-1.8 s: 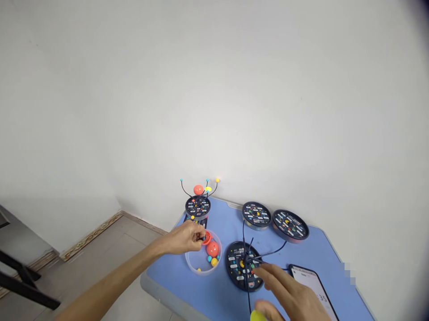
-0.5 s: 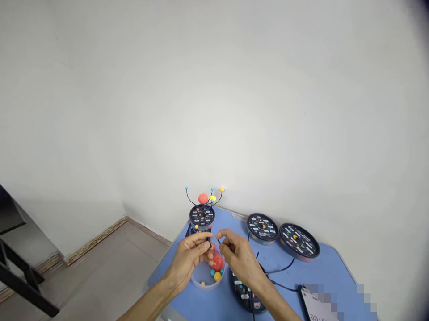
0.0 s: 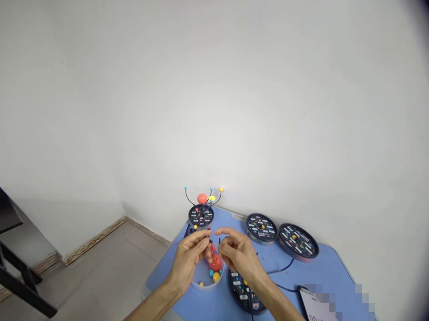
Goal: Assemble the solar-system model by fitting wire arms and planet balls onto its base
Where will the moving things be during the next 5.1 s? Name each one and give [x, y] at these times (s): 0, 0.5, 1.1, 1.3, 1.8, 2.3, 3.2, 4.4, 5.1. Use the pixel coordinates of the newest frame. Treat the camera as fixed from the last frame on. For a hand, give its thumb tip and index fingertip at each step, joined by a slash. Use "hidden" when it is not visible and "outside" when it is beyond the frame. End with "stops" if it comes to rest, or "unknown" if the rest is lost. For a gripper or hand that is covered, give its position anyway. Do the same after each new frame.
short black wire arm: [215, 243] [214, 242] [214, 242] [214, 244] [216, 244] [216, 245] [220, 246] [256, 261] [255, 265]
left hand: [211, 238]/[212, 232] [209, 239]/[211, 235] [213, 242]/[214, 240] [215, 245]/[216, 242] [214, 245]/[217, 243] [215, 244]/[216, 244] [221, 248]/[222, 247] [246, 264]/[259, 268] [248, 265]/[257, 277]
right hand: [219, 247]/[215, 237] [216, 235]/[218, 246] [218, 236]/[222, 248] [219, 239]/[220, 250] [223, 240]/[224, 253] [223, 241]/[223, 254] [226, 243]/[227, 252] [263, 265]/[256, 268] [265, 271]/[254, 273]

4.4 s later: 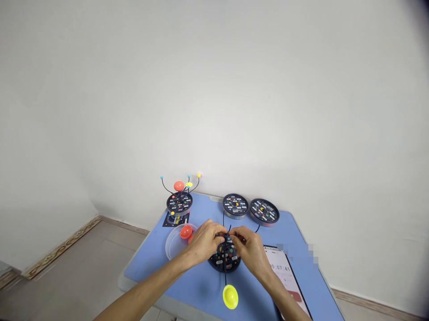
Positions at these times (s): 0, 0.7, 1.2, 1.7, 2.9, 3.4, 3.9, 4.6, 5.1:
yellow-orange planet ball: [193, 254] [193, 254] [193, 254] [193, 254] [182, 250] [186, 259] [187, 258] [228, 249] [258, 256]
left hand: [220, 238]/[230, 239] [221, 239]/[228, 247] [211, 230]/[217, 232] unknown
right hand: [233, 236]/[228, 239] [235, 240]/[226, 244] [238, 243]/[228, 230] [241, 236]/[236, 230] [251, 237]/[247, 236] [263, 239]/[259, 236] [268, 237]/[265, 238] [232, 256]/[222, 241] [254, 258]/[253, 252]

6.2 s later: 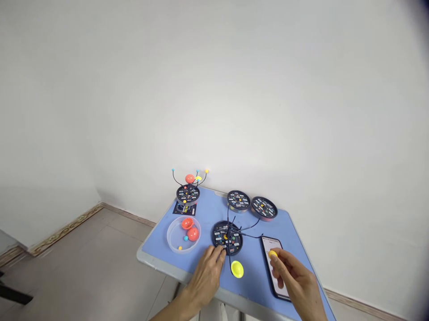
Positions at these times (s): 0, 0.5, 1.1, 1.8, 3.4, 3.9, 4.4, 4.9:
yellow-orange planet ball: [273, 255] [281, 259] [298, 264] [285, 267] [212, 294] [269, 264] [263, 258] [261, 256]
left hand: [216, 260]/[227, 252] [211, 253]/[222, 251] [219, 305]/[230, 290] [236, 261]/[242, 253] unknown
right hand: [272, 255]/[269, 255] [281, 259]/[276, 259] [298, 261]/[294, 262] [289, 268]/[279, 264] [213, 294]/[209, 292] [268, 262]/[265, 256] [262, 256]/[260, 256] [260, 257]/[259, 252]

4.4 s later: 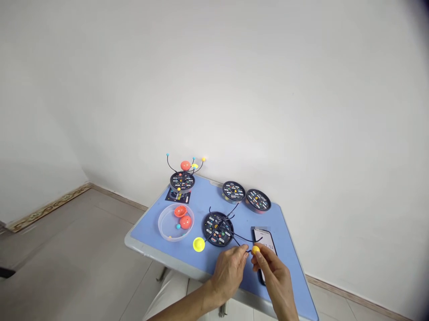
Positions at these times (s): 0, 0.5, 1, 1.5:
left hand: [246, 253]/[252, 251] [246, 252]/[248, 264] stops

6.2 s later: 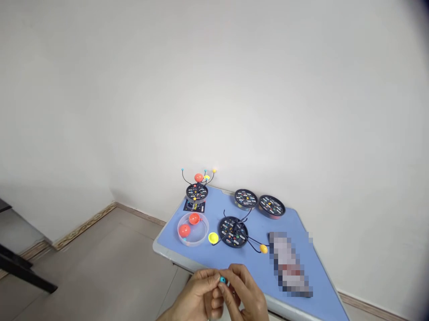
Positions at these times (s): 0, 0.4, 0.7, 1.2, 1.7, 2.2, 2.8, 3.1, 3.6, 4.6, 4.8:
small blue planet ball: [223, 280] [267, 266] [298, 257] [285, 241] [279, 242] [278, 244] [277, 244] [276, 244] stops
left hand: [223, 272]/[217, 289] [273, 291]/[269, 274] [285, 267]/[271, 247] [278, 254]/[273, 240] [276, 256]/[275, 246] [275, 254]/[274, 245] [278, 248]/[280, 247] [278, 246]/[279, 248] [277, 245]/[280, 254] stops

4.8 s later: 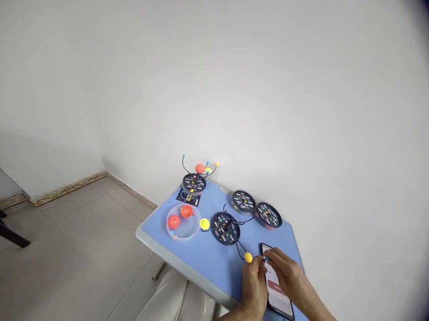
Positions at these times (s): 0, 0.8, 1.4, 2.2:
right hand: [271, 259]/[261, 259] [270, 250]/[267, 253] [268, 255]/[264, 257] [268, 256]/[262, 258]

